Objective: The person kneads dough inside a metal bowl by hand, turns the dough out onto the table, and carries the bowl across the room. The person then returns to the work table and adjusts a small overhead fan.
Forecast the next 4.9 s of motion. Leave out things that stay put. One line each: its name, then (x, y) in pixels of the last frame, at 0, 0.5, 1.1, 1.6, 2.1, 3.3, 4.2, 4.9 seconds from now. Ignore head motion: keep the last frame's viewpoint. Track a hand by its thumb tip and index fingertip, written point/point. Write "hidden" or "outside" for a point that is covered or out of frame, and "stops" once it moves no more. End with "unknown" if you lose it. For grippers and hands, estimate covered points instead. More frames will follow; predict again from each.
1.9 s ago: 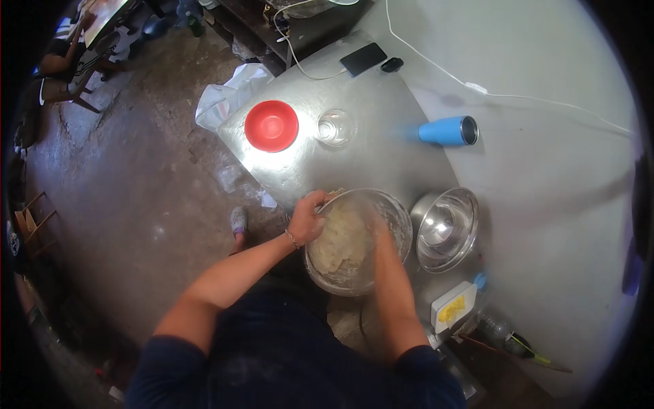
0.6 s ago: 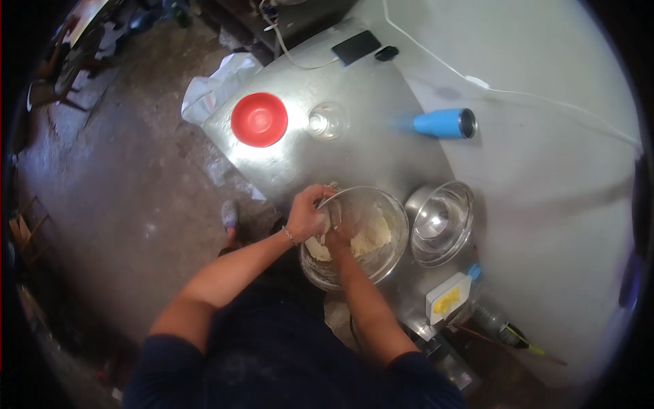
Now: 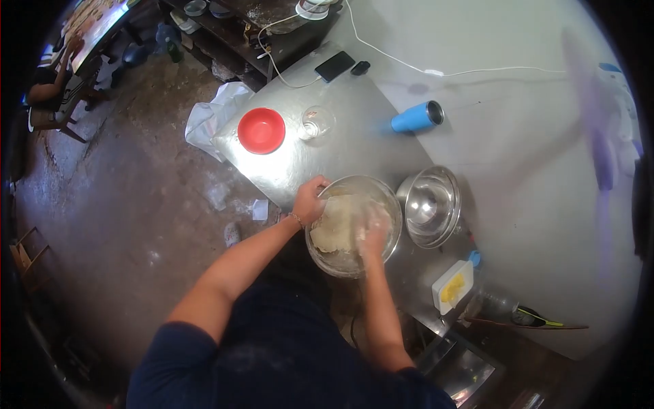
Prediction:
lump of pale dough: (339, 225) (340, 223) (345, 236) (346, 230) (348, 228) (325, 222) (343, 227) (341, 215)
left hand: (328, 197)/(330, 188) (332, 193)/(333, 182) (329, 198)/(331, 189) (327, 197)/(333, 186) (330, 200)/(336, 189) (319, 185)/(324, 177) (322, 183)/(323, 178) (315, 188)/(324, 177)
right hand: (357, 217)/(367, 205) (365, 196)/(359, 195) (326, 248)/(335, 245) (352, 230)/(364, 212) (347, 219)/(360, 199) (325, 186)/(318, 181) (352, 224)/(362, 214) (320, 210)/(328, 191)

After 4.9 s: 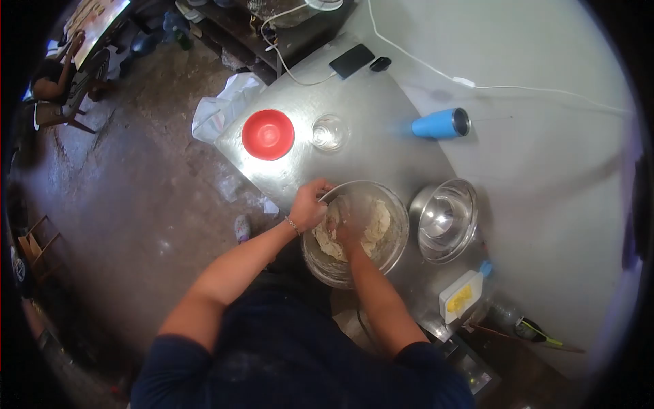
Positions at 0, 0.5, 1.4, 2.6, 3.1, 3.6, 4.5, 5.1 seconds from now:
lump of pale dough: (352, 227) (347, 231) (341, 249) (349, 229) (342, 233) (348, 224) (354, 253) (349, 229)
right hand: (330, 220)/(339, 200) (373, 232)/(388, 223) (310, 241)/(314, 233) (339, 215)/(345, 198) (356, 218)/(366, 203) (390, 216)/(377, 208) (347, 260)/(362, 253) (325, 233)/(333, 209)

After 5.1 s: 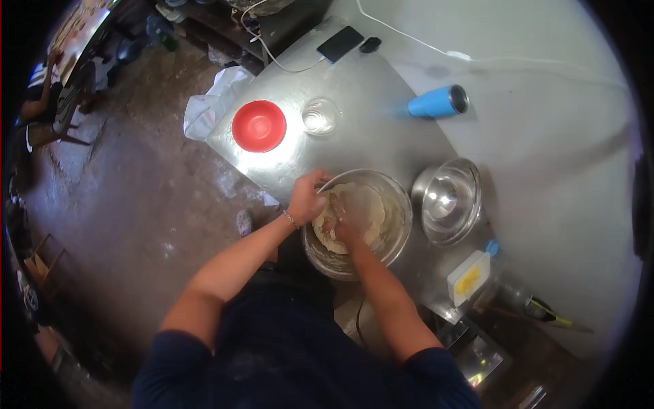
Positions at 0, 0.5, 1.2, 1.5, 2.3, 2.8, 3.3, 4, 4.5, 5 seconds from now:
large floury metal mixing bowl: (357, 224) (356, 229) (357, 227) (357, 227) (361, 232) (363, 228) (361, 228) (361, 229) (364, 229) (371, 243)
lump of pale dough: (350, 217) (350, 215) (344, 215) (339, 221) (359, 229) (358, 220) (356, 218) (351, 221) (339, 213) (346, 220)
left hand: (322, 195)/(333, 182) (326, 194)/(329, 184) (329, 191)/(330, 184) (327, 191)/(331, 181) (332, 193)/(333, 184) (333, 193)/(338, 184) (326, 194)/(334, 184) (325, 195)/(333, 185) (324, 196)/(333, 186) (334, 218)/(350, 200)
right hand: (326, 222)/(333, 198) (326, 210)/(334, 191) (378, 200)/(372, 196) (338, 188)/(335, 183) (357, 244)/(376, 226) (354, 216)/(375, 195) (347, 211)/(367, 189) (359, 215)/(371, 208) (365, 211)/(349, 202) (380, 223)/(366, 210)

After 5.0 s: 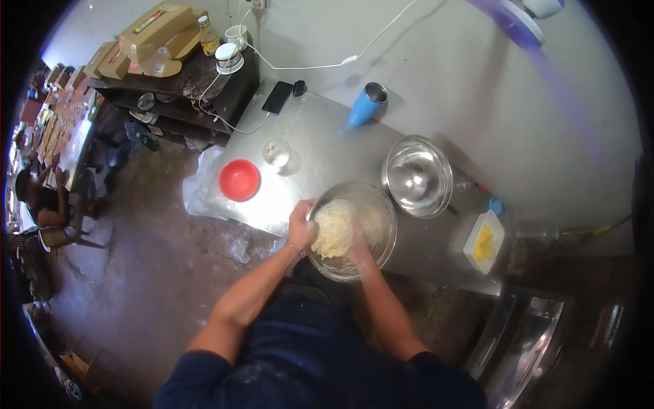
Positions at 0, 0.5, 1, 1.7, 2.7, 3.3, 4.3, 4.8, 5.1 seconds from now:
large floury metal mixing bowl: (350, 231) (374, 246) (329, 242) (291, 242) (284, 257) (274, 255) (242, 255) (211, 251) (202, 247)
lump of pale dough: (332, 228) (349, 256) (343, 245) (377, 227) (354, 220) stops
left hand: (312, 222)/(319, 203) (343, 248)/(343, 246) (299, 233)/(307, 219) (249, 250)/(249, 222) (240, 269)/(229, 235) (226, 267)/(214, 272) (204, 265)/(195, 273) (172, 267)/(156, 248) (162, 277)/(158, 274)
right hand: (357, 216)/(345, 214) (364, 225)/(346, 216) (360, 239)/(341, 224) (404, 223)/(396, 214) (296, 255)/(298, 223) (270, 233)/(277, 206) (264, 227)/(261, 214) (219, 276)/(237, 269) (200, 323)/(230, 311)

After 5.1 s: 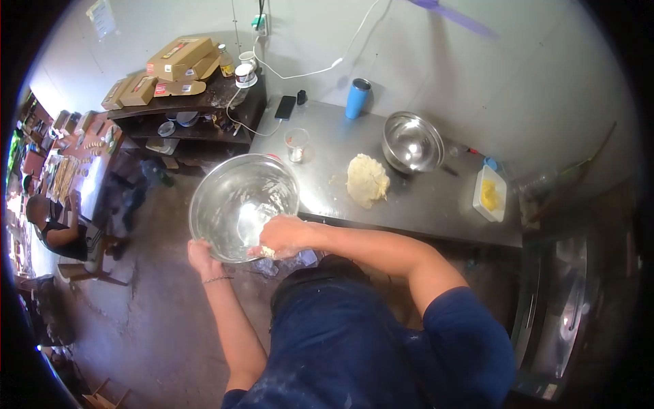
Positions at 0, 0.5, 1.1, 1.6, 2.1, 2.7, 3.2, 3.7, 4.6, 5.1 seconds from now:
large floury metal mixing bowl: (245, 208) (252, 225) (237, 225) (230, 228) (228, 244) (239, 205) (239, 194) (255, 201) (224, 290) (226, 372)
lump of pale dough: (367, 180) (367, 180) (369, 173) (369, 169) (363, 167) (365, 170) (365, 170) (365, 170) (360, 184) (354, 203)
left hand: (205, 242)/(202, 239) (224, 259)/(220, 251) (212, 260)/(205, 258) (212, 265)/(204, 266) (213, 277)/(202, 270) (226, 244)/(220, 245) (220, 232)/(208, 223) (229, 238)/(226, 226) (232, 329)/(226, 334) (241, 392)/(236, 394)
right hand: (251, 254)/(278, 247) (262, 215)/(278, 225) (360, 175)/(363, 163) (358, 176)/(363, 156) (362, 160)/(363, 147) (257, 203)/(238, 186) (258, 247)/(248, 234) (282, 198)/(292, 196) (360, 186)/(359, 165) (338, 196)/(341, 180)

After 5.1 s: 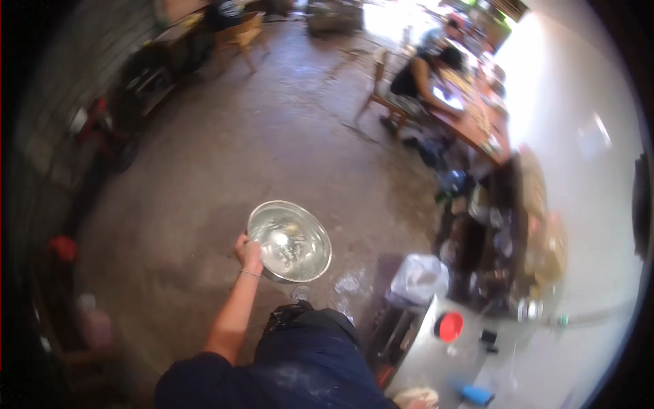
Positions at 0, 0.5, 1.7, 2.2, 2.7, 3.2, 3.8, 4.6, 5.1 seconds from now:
large floury metal mixing bowl: (289, 241) (230, 212) (137, 177) (131, 132) (125, 94) (135, 75) (150, 69) (151, 67) hidden
left hand: (255, 245)/(255, 238) (205, 224)/(201, 225) (136, 200)/(130, 207) (126, 149)/(123, 152) (119, 103)/(118, 104) (129, 81)/(128, 83) (144, 75)/(143, 76) (146, 73)/(146, 74) (154, 66)/(155, 66)
right hand: (425, 386)/(437, 388) (385, 314)/(391, 312) (266, 125)/(271, 127) (236, 103)/(240, 104) (208, 72)/(212, 72) (190, 69)/(192, 72) (177, 56)/(180, 58) (143, 80)/(143, 83) (129, 116)/(129, 120)

